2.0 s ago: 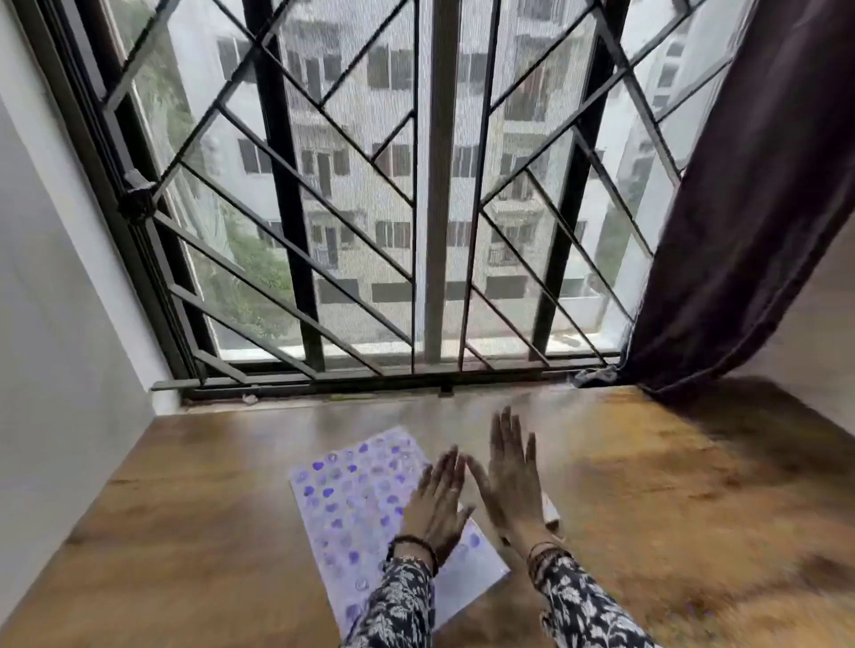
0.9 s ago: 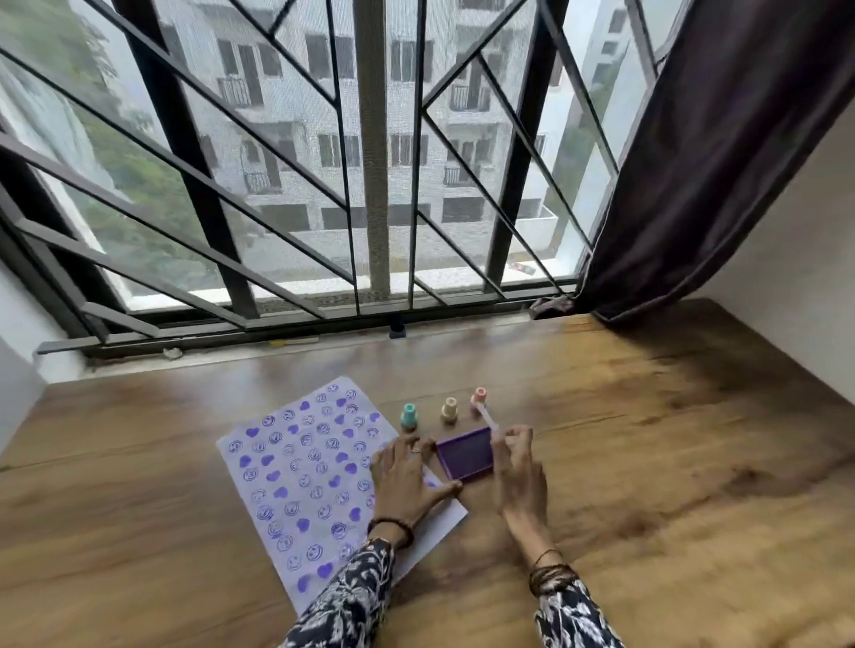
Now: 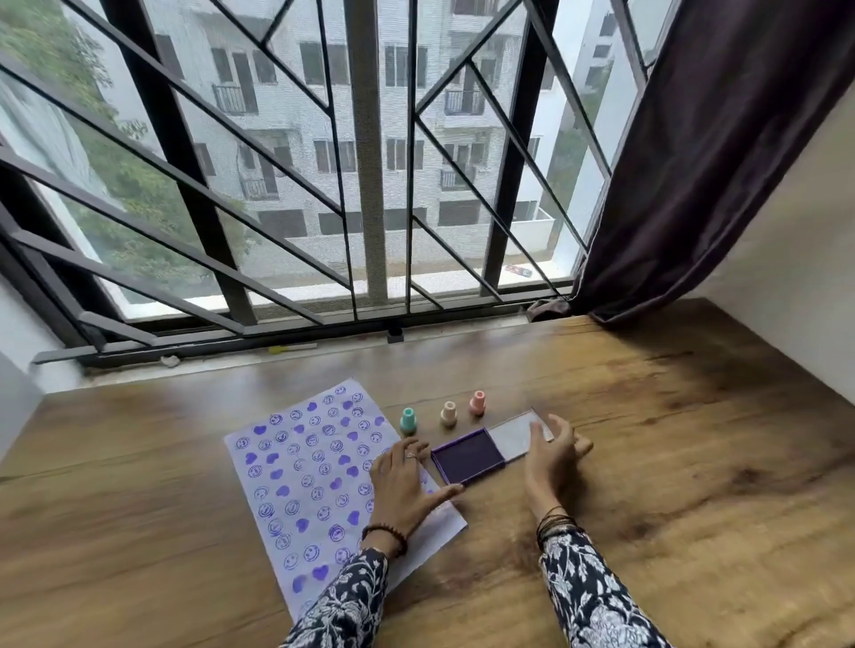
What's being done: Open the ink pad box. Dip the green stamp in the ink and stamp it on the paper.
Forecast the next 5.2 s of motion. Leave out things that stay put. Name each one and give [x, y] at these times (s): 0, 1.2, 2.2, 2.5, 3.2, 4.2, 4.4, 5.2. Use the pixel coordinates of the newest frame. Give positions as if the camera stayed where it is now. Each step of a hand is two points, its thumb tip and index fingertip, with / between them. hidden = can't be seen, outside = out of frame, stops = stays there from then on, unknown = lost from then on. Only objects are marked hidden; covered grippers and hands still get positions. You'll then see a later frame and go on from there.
green stamp: [407, 420] [451, 416] [482, 454] [480, 463] [473, 455] [357, 589] [352, 595] [392, 519]
left hand: [460, 480]/[428, 443] [433, 439]/[425, 418] [466, 485]/[440, 436] [464, 484]/[441, 440] [464, 488]/[436, 429] [354, 555]/[352, 479] [353, 554]/[353, 480] [362, 543]/[354, 475]
right hand: [533, 425]/[544, 421] [460, 407]/[445, 403] [477, 461]/[481, 450] [477, 471]/[480, 464] [474, 457]/[476, 451] [351, 596]/[347, 580] outside/[349, 628] [387, 525]/[383, 517]

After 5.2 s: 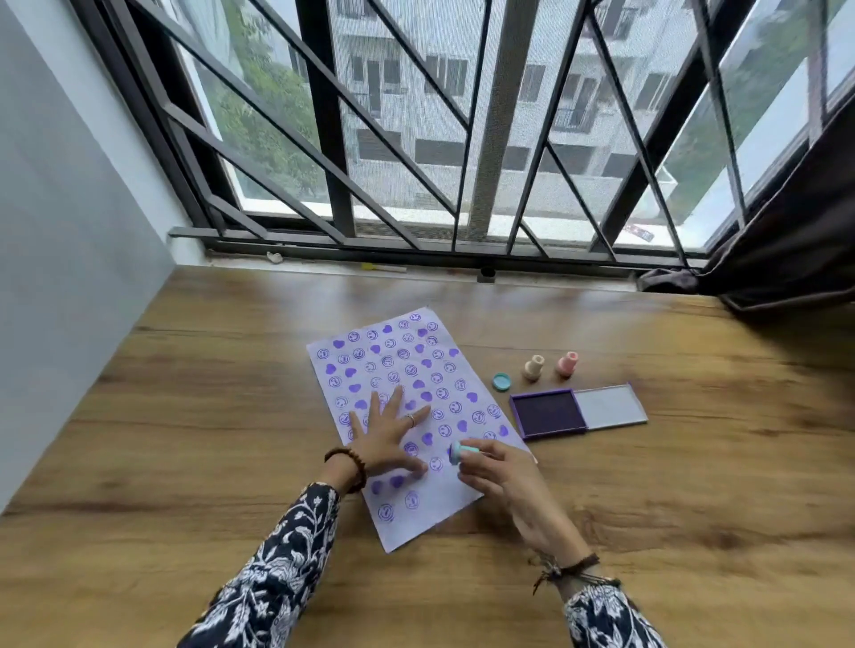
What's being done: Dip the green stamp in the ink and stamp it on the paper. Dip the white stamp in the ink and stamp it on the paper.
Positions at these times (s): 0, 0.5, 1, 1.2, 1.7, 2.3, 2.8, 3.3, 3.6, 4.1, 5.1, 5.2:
green stamp: [462, 453] [554, 409] [538, 375] [533, 375] [546, 368] [500, 362] stops
white stamp: [533, 367] [533, 367] [533, 367] [533, 367] [533, 367] [534, 366] [534, 371] [539, 388] [552, 396] [551, 420] [486, 459] [456, 475]
white stamp cap: hidden hidden hidden hidden hidden hidden hidden [533, 382] [518, 389] [519, 412] [421, 425] [411, 430]
left hand: [427, 466]/[428, 403] [505, 380]/[509, 364] [512, 393]/[512, 333] [519, 391]/[509, 317] [536, 390]/[526, 295] [506, 370]/[499, 355] [514, 363]/[506, 344] [539, 388]/[541, 368] [523, 394]/[523, 371] [525, 412]/[520, 388] [423, 427]/[426, 404] [414, 435]/[415, 410]
right hand: [458, 457]/[454, 449] [559, 412]/[553, 405] [537, 381]/[542, 358] [538, 384]/[538, 360] [546, 364]/[555, 346] [543, 367]/[538, 359] [536, 366]/[539, 356] [552, 383]/[537, 377] [566, 397]/[557, 394] [549, 415]/[552, 420] [475, 457]/[480, 455] [450, 475]/[453, 472]

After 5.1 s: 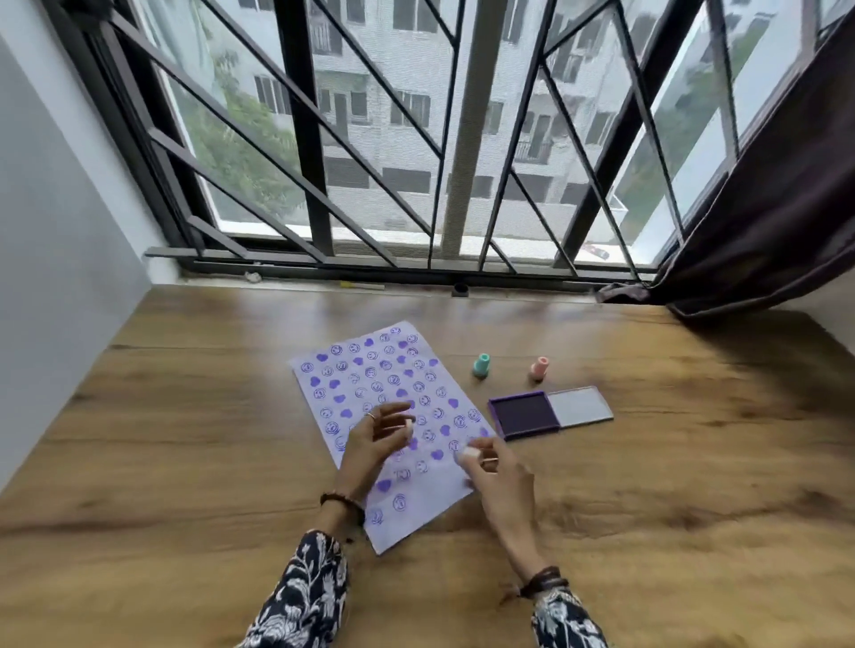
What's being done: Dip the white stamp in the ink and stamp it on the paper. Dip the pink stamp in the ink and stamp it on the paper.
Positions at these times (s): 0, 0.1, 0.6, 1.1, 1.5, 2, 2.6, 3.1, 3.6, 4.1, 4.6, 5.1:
white stamp: [470, 457] [442, 474] [419, 494] [420, 487] [453, 446] [471, 424] [497, 395] [507, 369] stops
pink stamp: [538, 369] [538, 369] [538, 369] [538, 369] [538, 369] [538, 369] [538, 369] [539, 368] [539, 368] [556, 349] [542, 383] [537, 415]
white stamp cap: [409, 426] [399, 432] [399, 445] [401, 445] [415, 436] [457, 422] hidden hidden hidden hidden hidden hidden
pink stamp cap: hidden hidden hidden hidden hidden hidden hidden hidden hidden hidden [508, 371] [500, 406]
left hand: [410, 428]/[413, 405] [401, 437]/[402, 413] [401, 451]/[400, 428] [401, 452]/[402, 430] [413, 443]/[412, 419] [454, 426]/[450, 397] [490, 390]/[484, 373] [514, 375]/[498, 342] [540, 370]/[521, 363] [557, 349]/[546, 335] [517, 382]/[515, 371] [506, 410]/[501, 406]
right hand: [460, 453]/[466, 451] [437, 471]/[441, 469] [413, 485]/[416, 477] [419, 477]/[417, 475] [450, 450]/[449, 437] [477, 428]/[478, 416] [502, 391]/[500, 387] [511, 361]/[515, 334] [537, 363]/[541, 353] [566, 341]/[562, 335] [551, 377]/[538, 377] [534, 411]/[536, 413]

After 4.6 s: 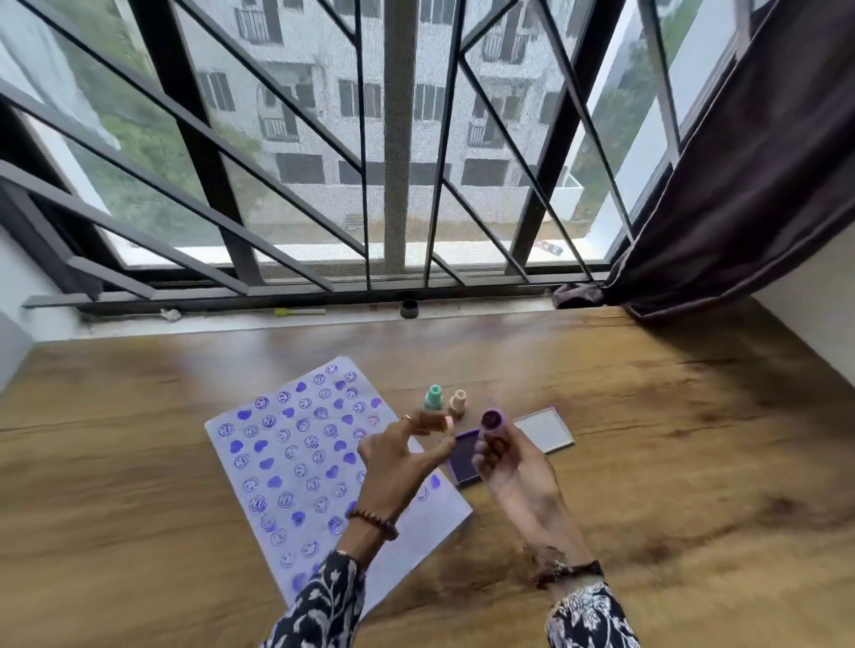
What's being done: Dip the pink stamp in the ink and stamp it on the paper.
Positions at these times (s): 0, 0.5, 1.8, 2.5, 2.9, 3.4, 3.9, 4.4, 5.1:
pink stamp: [493, 422] [491, 455] [389, 542] [383, 539] [394, 527] [413, 522] [422, 497] [483, 420] [483, 392]
pink stamp cap: [449, 424] [449, 453] [334, 512] [329, 510] [330, 508] [385, 517] [408, 499] hidden hidden
left hand: [459, 435]/[456, 423] [455, 458]/[450, 453] [332, 520]/[328, 500] [333, 516]/[328, 502] [334, 519]/[328, 505] [388, 526]/[390, 519] [407, 515]/[410, 496] [463, 480]/[437, 421] [460, 485]/[441, 432]
right hand: [500, 418]/[485, 421] [486, 455]/[488, 458] [381, 541]/[383, 535] [382, 531]/[380, 533] [386, 538]/[384, 535] [410, 536]/[412, 516] [422, 512]/[424, 490] [476, 419]/[475, 419] [510, 402]/[503, 381]

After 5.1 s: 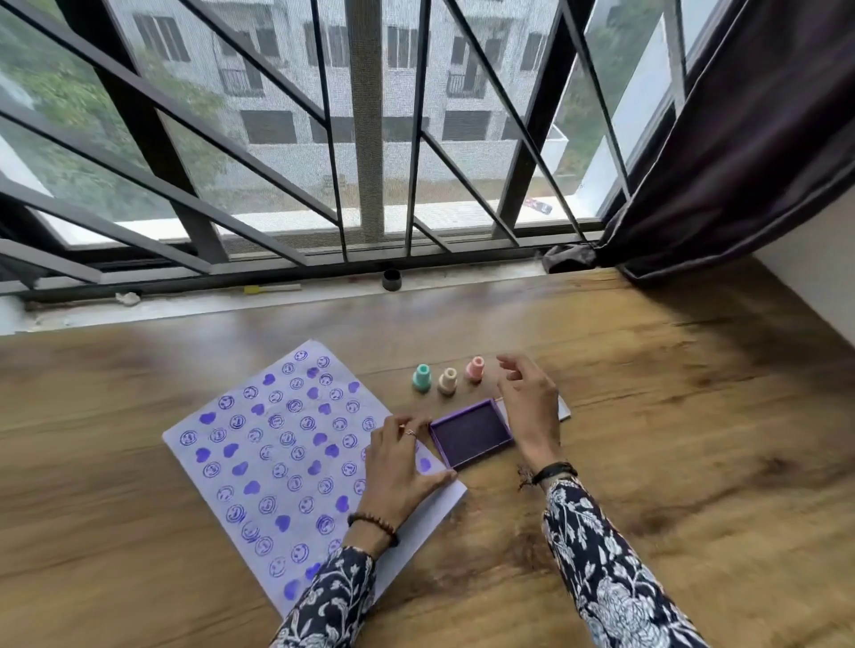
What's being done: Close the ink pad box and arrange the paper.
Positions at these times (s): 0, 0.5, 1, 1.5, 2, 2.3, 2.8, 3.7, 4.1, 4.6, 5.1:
stamped sheet of paper: [302, 476] [302, 476] [302, 476] [302, 476] [302, 476] [302, 476] [302, 476] [303, 482] [310, 481] [320, 468] [340, 464]
purple ink pad box with white lid: [492, 426] [498, 424] [471, 440] [467, 436] [463, 438] [462, 438] [462, 434] [510, 414] [518, 407] [520, 415] [520, 415]
left hand: [454, 468]/[431, 414] [453, 472]/[429, 423] [454, 472]/[428, 424] [451, 468]/[430, 423] [453, 472]/[426, 421] [451, 467]/[426, 417] [446, 479]/[424, 411] [490, 436]/[478, 439] [484, 452]/[484, 437] [321, 577]/[273, 529] [316, 570]/[278, 512]
right hand: [503, 378]/[495, 356] [544, 420]/[564, 403] [467, 478]/[464, 455] [444, 450]/[478, 421] [448, 472]/[478, 427] [448, 468]/[477, 427] [442, 454]/[470, 418] [544, 422]/[543, 410] [543, 427]/[552, 408] [415, 553]/[427, 511] [421, 562]/[439, 524]

